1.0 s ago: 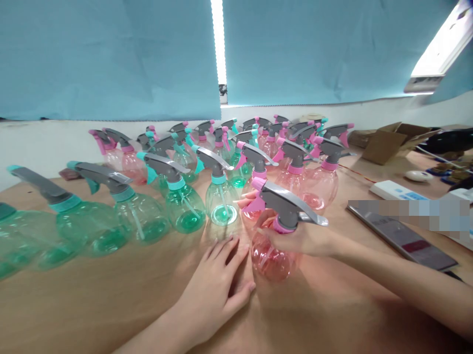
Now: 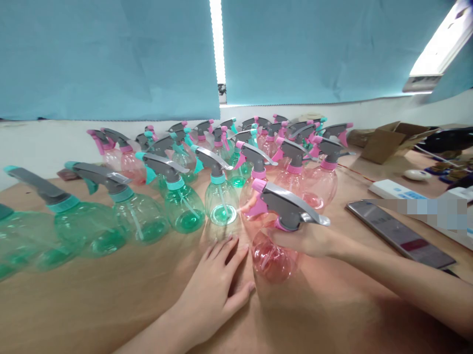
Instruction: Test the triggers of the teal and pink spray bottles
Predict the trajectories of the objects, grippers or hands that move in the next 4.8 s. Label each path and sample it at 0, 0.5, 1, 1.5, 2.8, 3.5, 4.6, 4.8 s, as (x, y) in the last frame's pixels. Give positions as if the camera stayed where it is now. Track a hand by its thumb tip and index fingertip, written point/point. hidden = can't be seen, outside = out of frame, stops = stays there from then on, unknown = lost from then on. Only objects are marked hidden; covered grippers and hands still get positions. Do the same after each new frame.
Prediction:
right hand: (269, 230)/(260, 226) (267, 230)/(246, 217) (267, 231)/(240, 206) (267, 230)/(247, 220) (268, 233)/(247, 223) (268, 232)/(254, 225) (272, 233)/(285, 230) (270, 231)/(286, 230)

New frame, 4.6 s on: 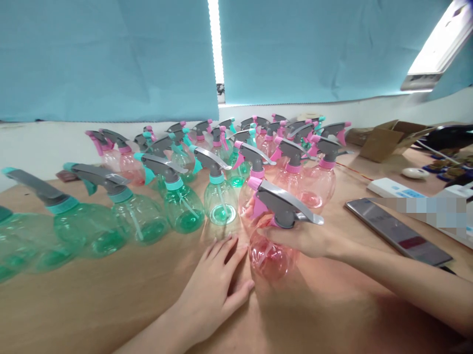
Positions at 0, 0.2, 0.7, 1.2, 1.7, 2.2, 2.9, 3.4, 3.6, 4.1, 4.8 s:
pink spray bottle: (274, 238) (275, 239) (273, 234) (273, 231) (348, 223) (375, 166) (340, 167) (346, 168) (348, 173) stops
left hand: (248, 281)/(250, 247) (248, 281)/(249, 249) (246, 278)/(250, 247) (249, 270)/(251, 250) (290, 266)/(289, 244) (341, 250)/(338, 229) (352, 242)/(344, 222) (352, 242)/(347, 223) (343, 248)/(342, 227) (254, 284)/(267, 268) outside
right hand: (270, 232)/(283, 229) (268, 230)/(284, 229) (253, 228)/(237, 203) (270, 261)/(268, 230) (352, 244)/(346, 222) (371, 172)/(373, 157) (341, 172)/(340, 161) (351, 173)/(352, 152) (365, 179)/(370, 158) (262, 252)/(254, 250) (21, 333)/(22, 326)

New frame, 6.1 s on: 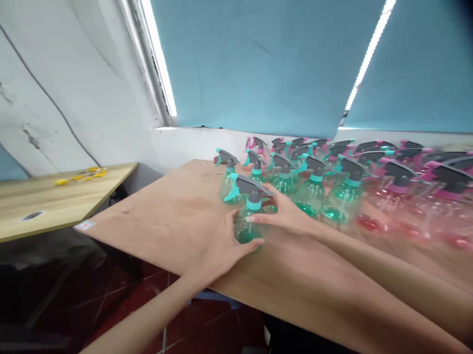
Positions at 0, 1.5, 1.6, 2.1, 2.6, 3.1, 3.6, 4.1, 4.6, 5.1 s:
teal spray bottle: (249, 214) outside outside (448, 205) (447, 205) (445, 206) (441, 206) (436, 208) (444, 205) (440, 206)
left hand: (260, 238)/(244, 208) (375, 246)/(380, 227) (370, 244)/(373, 228) (369, 246)/(377, 233) (370, 247)/(377, 233) stops
right hand: (249, 220)/(249, 188) (419, 198)/(413, 181) (414, 196)/(409, 179) (407, 201)/(396, 186) (406, 204)/(394, 188) (408, 203)/(392, 185) (406, 202)/(389, 182) (404, 208)/(391, 197) (419, 208)/(421, 208) (413, 211)/(400, 201)

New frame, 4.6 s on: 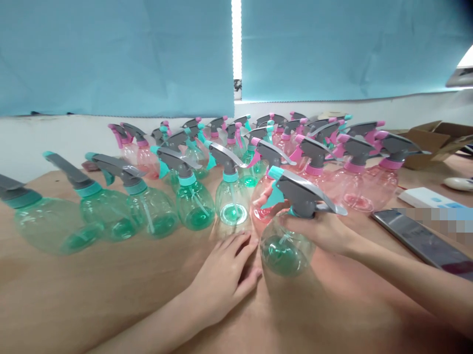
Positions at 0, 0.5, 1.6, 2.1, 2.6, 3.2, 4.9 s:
right hand: (283, 219)/(284, 218) (280, 223)/(267, 212) (269, 220)/(271, 220) (269, 218)/(272, 219) (270, 217)/(269, 218) (273, 218)/(277, 221) (271, 216)/(265, 211)

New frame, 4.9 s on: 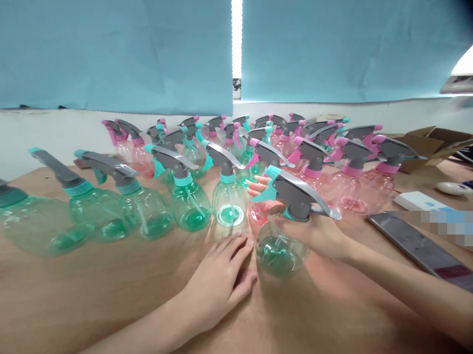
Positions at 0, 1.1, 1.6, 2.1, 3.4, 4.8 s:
right hand: (268, 219)/(262, 215) (272, 220)/(262, 212) (273, 221)/(269, 220) (276, 222)/(278, 223) (284, 223)/(279, 219) (280, 223)/(273, 215)

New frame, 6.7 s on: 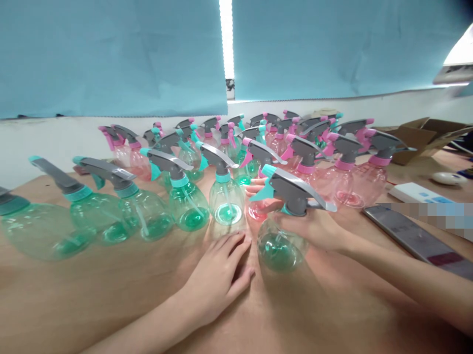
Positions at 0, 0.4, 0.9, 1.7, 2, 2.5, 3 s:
right hand: (273, 218)/(262, 212) (274, 220)/(253, 184) (272, 219)/(249, 180) (273, 217)/(251, 201) (275, 217)/(254, 204) (272, 219)/(263, 212) (280, 219)/(270, 212)

